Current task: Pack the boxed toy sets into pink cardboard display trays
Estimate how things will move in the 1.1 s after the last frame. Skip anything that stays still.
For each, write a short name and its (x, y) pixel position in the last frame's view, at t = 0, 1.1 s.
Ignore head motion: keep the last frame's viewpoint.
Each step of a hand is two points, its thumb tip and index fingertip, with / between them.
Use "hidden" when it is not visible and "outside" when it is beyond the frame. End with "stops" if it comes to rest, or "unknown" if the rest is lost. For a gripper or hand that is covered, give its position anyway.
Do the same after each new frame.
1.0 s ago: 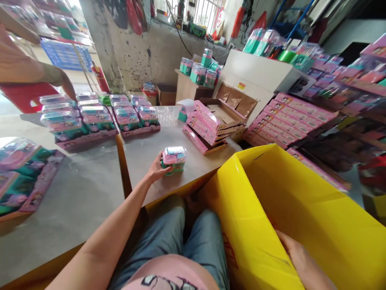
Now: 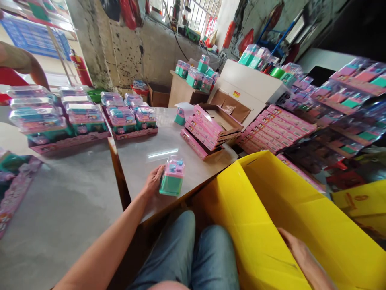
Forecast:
green and pink boxed toy set: (173, 177) (218, 234)
left hand: (165, 166)/(170, 167) (206, 230)/(208, 213)

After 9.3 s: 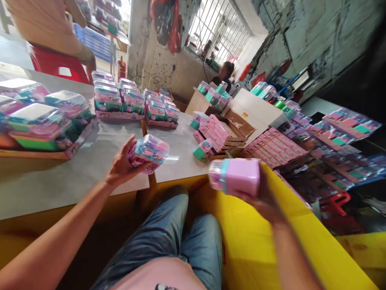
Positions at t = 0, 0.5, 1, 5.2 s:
pink and blue boxed toy set: (148, 153) (136, 155) (135, 155) (165, 147)
pink and blue boxed toy set: hidden (191, 165) (190, 156) (190, 142)
left hand: (150, 163)/(135, 137) (136, 162)/(119, 142) (136, 162)/(124, 145) (170, 183)/(173, 182)

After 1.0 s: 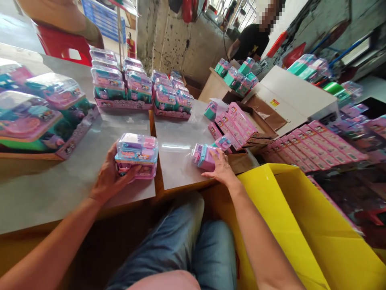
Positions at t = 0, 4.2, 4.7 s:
pink and blue boxed toy set: (137, 156) (173, 146) (173, 146)
pink and blue boxed toy set: (205, 158) (205, 141) (205, 141)
pink cardboard display tray: (250, 122) hidden (264, 86)
left hand: (138, 165)/(124, 144) (179, 197)/(182, 199) (161, 144)/(166, 135)

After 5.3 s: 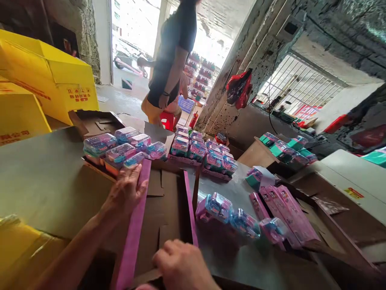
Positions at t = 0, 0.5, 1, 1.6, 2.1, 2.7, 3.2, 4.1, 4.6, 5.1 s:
pink and blue boxed toy set: (215, 209) (215, 209) (215, 209) (215, 209) (215, 209) (215, 209) (215, 209) (224, 228) (230, 233) (226, 224)
pink cardboard display tray: (162, 222) (171, 224) (172, 205) (172, 205) (172, 205) (172, 205) (172, 205) (172, 205) (167, 206) (176, 211)
pink display tray filled with toy sets: (188, 147) (188, 147) (188, 146) (188, 145) (188, 143) (188, 142) (189, 142) (185, 138) stops
left hand: (146, 180)/(145, 167) (165, 186)/(164, 185) (181, 165)/(185, 155) (188, 148)/(189, 141) (187, 149)/(188, 142) (188, 150)/(187, 141) (187, 151)/(187, 142) (206, 224)/(208, 204) (164, 184)/(157, 181) (155, 197)/(155, 194)
right hand: (135, 288)/(155, 269) (195, 170)/(196, 170) (192, 159)/(188, 155) (191, 158)/(185, 156) (190, 157)/(184, 156) (191, 149)/(195, 141) (190, 146)/(196, 141) (225, 228)/(233, 204) (210, 265)/(212, 243) (226, 233)/(235, 209)

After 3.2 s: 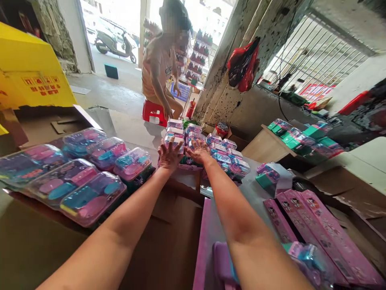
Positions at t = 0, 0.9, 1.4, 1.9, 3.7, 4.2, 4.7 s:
pink and blue boxed toy set: (224, 264) (246, 289) outside (249, 287) (170, 201) (166, 200) (166, 200)
pink and blue boxed toy set: (299, 258) (299, 258) (299, 258) (299, 258) (299, 258) (299, 258) outside
pink cardboard display tray: (169, 234) (169, 234) (157, 241) (170, 243) (165, 281) (162, 273) (159, 265)
pink display tray filled with toy sets: (183, 143) (169, 150) (169, 150) (169, 150) hidden hidden hidden
left hand: (182, 154)/(182, 141) outside/(217, 247) (146, 216)/(137, 210) (136, 235)/(138, 224) unknown
right hand: (186, 147)/(193, 139) outside/(256, 244) outside outside/(262, 258) (165, 219)/(180, 200) (199, 249)/(210, 212) outside/(309, 274)

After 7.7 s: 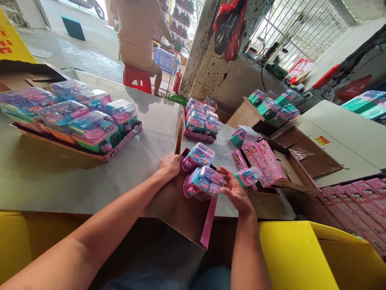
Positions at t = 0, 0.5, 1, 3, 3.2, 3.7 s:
pink and blue boxed toy set: (198, 157) (195, 154) (191, 148) (194, 161) stops
pink and blue boxed toy set: (204, 184) (201, 183) (201, 183) (217, 165) stops
pink cardboard display tray: (184, 203) (181, 202) hidden (184, 195) stops
left hand: (180, 161)/(179, 162) (181, 161)/(180, 163) (217, 154)/(219, 146) (225, 171)/(237, 156) stops
right hand: (218, 184)/(219, 166) (195, 159)/(203, 149) unknown

